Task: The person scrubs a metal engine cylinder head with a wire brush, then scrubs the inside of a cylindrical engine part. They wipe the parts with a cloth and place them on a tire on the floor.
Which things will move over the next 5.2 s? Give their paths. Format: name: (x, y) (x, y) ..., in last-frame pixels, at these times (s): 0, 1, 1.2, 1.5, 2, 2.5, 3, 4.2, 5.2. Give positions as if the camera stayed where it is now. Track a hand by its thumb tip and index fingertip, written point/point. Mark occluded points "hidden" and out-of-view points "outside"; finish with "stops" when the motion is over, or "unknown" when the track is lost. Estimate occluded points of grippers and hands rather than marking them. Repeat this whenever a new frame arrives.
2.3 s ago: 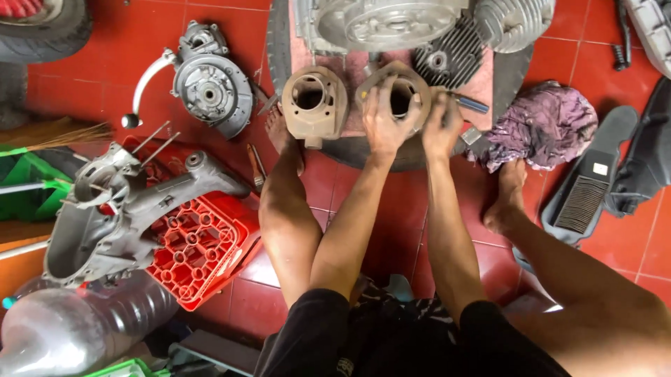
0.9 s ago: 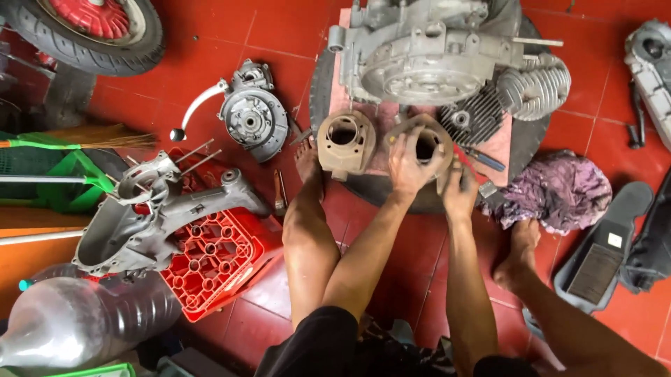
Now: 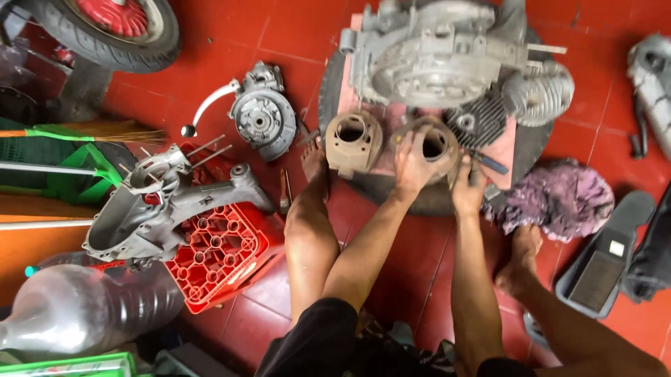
wooden wire brush: (460, 169) (457, 154) (444, 173) (446, 168) (447, 162) (439, 176) (455, 159) (451, 164) (446, 168)
left hand: (453, 148)/(431, 124) (436, 144)/(428, 132) (436, 142)/(429, 130) (435, 142)/(425, 122) (434, 151)/(430, 134) (430, 145)/(427, 136) (431, 148)/(428, 138) stops
right hand: (464, 152)/(456, 161) (461, 139)/(452, 148) (458, 153)/(450, 166) (457, 155)/(448, 159) (456, 146)/(449, 161) (455, 154)/(450, 163) (459, 145)/(451, 158) (461, 149)/(452, 156) (462, 156)/(452, 164)

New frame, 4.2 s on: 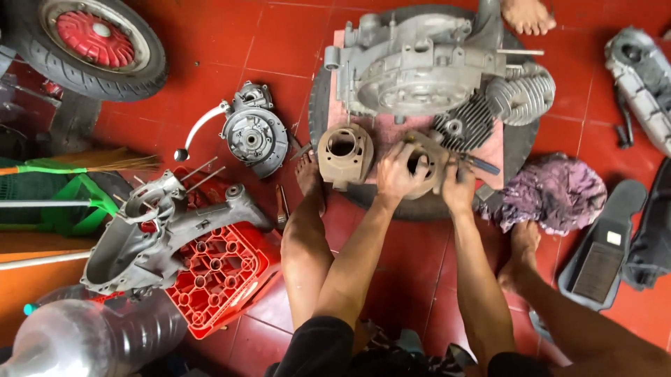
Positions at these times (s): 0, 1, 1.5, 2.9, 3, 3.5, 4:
wooden wire brush: (443, 172) (439, 176) (444, 172) (438, 172) (432, 185) (434, 181) (441, 166)
right hand: (452, 156)/(444, 164) (453, 164)/(444, 171) (442, 162)/(448, 167) (436, 162)/(439, 163) (430, 175)/(436, 171) (432, 174)/(448, 166) (433, 161)/(438, 161)

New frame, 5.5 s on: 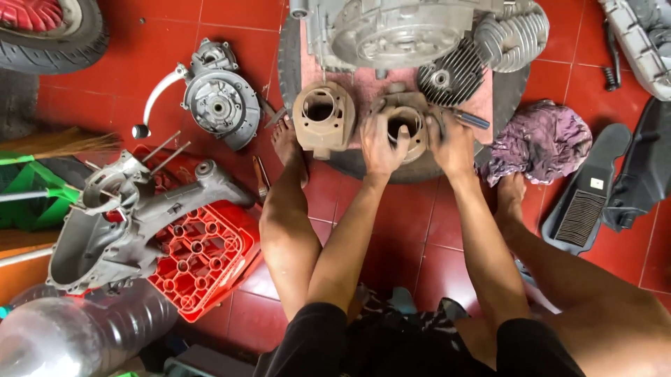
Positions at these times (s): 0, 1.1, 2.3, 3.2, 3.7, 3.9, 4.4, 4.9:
wooden wire brush: (438, 123) (437, 133) (438, 144) (442, 124) (443, 126) (440, 133) (441, 135) (441, 123)
right hand: (425, 109)/(434, 118) (431, 124)/(431, 124) (429, 132)/(434, 134) (438, 117)/(440, 118) (433, 121)/(439, 124) (430, 127)/(437, 126) (431, 128)/(439, 127) (431, 121)/(442, 120)

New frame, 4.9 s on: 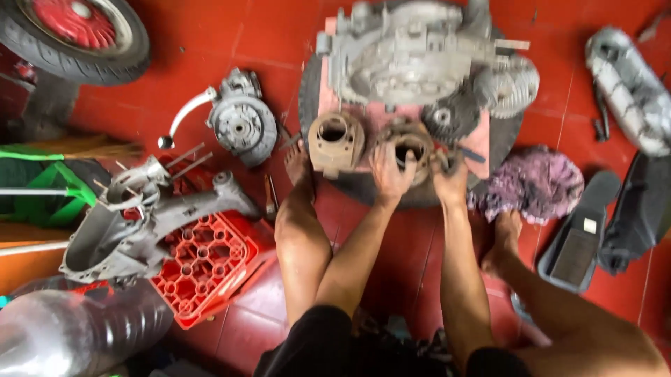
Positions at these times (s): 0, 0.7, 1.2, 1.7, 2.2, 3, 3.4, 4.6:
wooden wire brush: (440, 160) (441, 173) (440, 171) (440, 161) (440, 171) (440, 162) (440, 176) (442, 154)
right hand: (432, 157)/(442, 158) (432, 164)/(441, 165) (430, 166)/(442, 167) (432, 149)/(441, 152) (447, 161)/(446, 163) (432, 154)/(443, 157) (431, 159)/(445, 160) (428, 144)/(438, 147)

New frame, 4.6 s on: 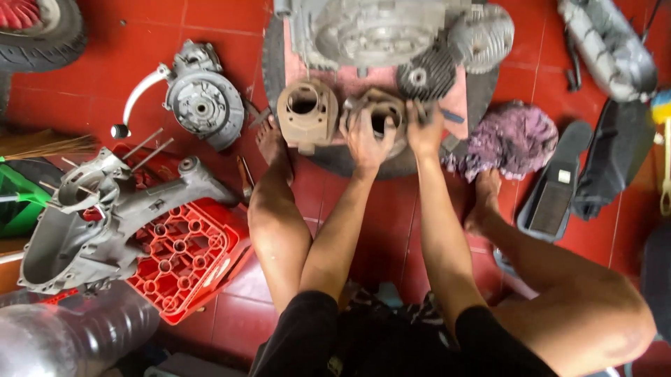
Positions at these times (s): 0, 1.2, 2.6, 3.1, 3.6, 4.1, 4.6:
wooden wire brush: (419, 113) (419, 126) (424, 121) (427, 124) (428, 114) (422, 132) (428, 116)
left hand: (391, 119)/(378, 106) (395, 117)/(377, 104) (414, 116)/(384, 98) stops
right hand: (405, 104)/(415, 106) (410, 117)/(419, 123) (415, 111)/(423, 115) (416, 118)/(427, 116) (417, 104)/(428, 108) (414, 120)/(426, 121) (417, 106)/(425, 111)

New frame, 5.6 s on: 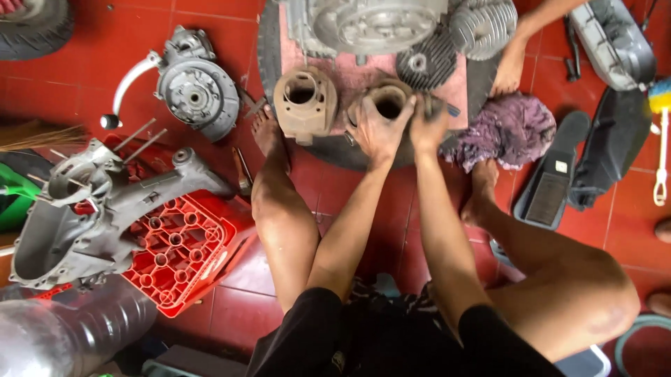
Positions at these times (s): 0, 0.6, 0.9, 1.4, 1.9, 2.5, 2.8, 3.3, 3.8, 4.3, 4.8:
wooden wire brush: (426, 107) (429, 109) (422, 108) (418, 102) (420, 107) (423, 118) (421, 117) (420, 116) (416, 119) (419, 108) (415, 103)
left hand: (417, 101)/(378, 94) (416, 104)/(391, 81) (417, 102)/(383, 92) (410, 106)/(382, 88) (412, 112)/(381, 96) (412, 121)/(385, 99) (412, 119)/(386, 97) (407, 120)/(380, 104) stops
right hand: (416, 95)/(425, 101) (419, 98)/(425, 101) (415, 103)/(421, 98) (414, 95)/(423, 91) (412, 99)/(424, 93) (413, 107)/(420, 108) (413, 107)/(420, 109) (411, 109)/(414, 110) (408, 109)/(414, 114) (409, 99)/(417, 103) (408, 96)/(416, 100)

